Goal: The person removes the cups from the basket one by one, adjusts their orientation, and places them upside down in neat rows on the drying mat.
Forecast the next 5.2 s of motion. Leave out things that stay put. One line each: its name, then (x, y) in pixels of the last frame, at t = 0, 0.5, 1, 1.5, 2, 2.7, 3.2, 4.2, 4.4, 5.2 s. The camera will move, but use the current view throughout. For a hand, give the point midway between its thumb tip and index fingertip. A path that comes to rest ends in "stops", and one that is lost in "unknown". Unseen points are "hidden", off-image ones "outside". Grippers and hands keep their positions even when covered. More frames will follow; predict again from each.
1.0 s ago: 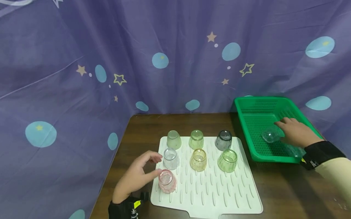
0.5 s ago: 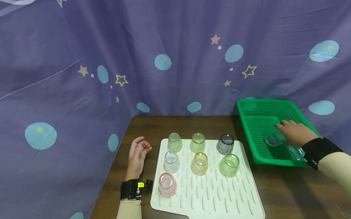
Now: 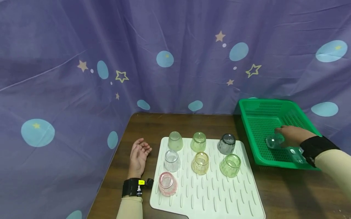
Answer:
clear glass tumbler: (276, 141) (275, 142) (274, 141) (274, 141) (273, 143) (260, 132) (223, 161) (197, 181) (197, 186) (204, 187)
left hand: (143, 143) (145, 142) (146, 143) (146, 143) (145, 148) (150, 149) (188, 164) (200, 182) (200, 186) (159, 144)
right hand: (283, 142) (281, 142) (280, 142) (280, 141) (279, 138) (270, 133) (233, 159) (213, 173) (211, 178) (210, 182)

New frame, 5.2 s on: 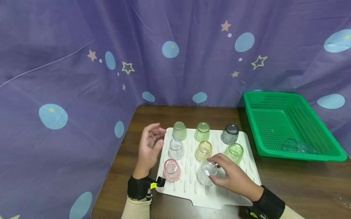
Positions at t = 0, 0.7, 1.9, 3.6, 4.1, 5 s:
left hand: (164, 132) (153, 113) (155, 112) (156, 112) (159, 112) (167, 118)
right hand: (212, 170) (209, 172) (237, 156) unknown

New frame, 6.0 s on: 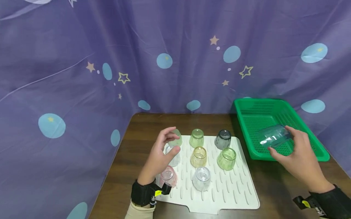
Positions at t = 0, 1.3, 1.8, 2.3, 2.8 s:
blue-tinted glass tumbler: (274, 136) (219, 161) (222, 175) (222, 176) hidden
left hand: (181, 137) (220, 162) (221, 175) (219, 174) unknown
right hand: (285, 138) (231, 170) (234, 172) (236, 176) unknown

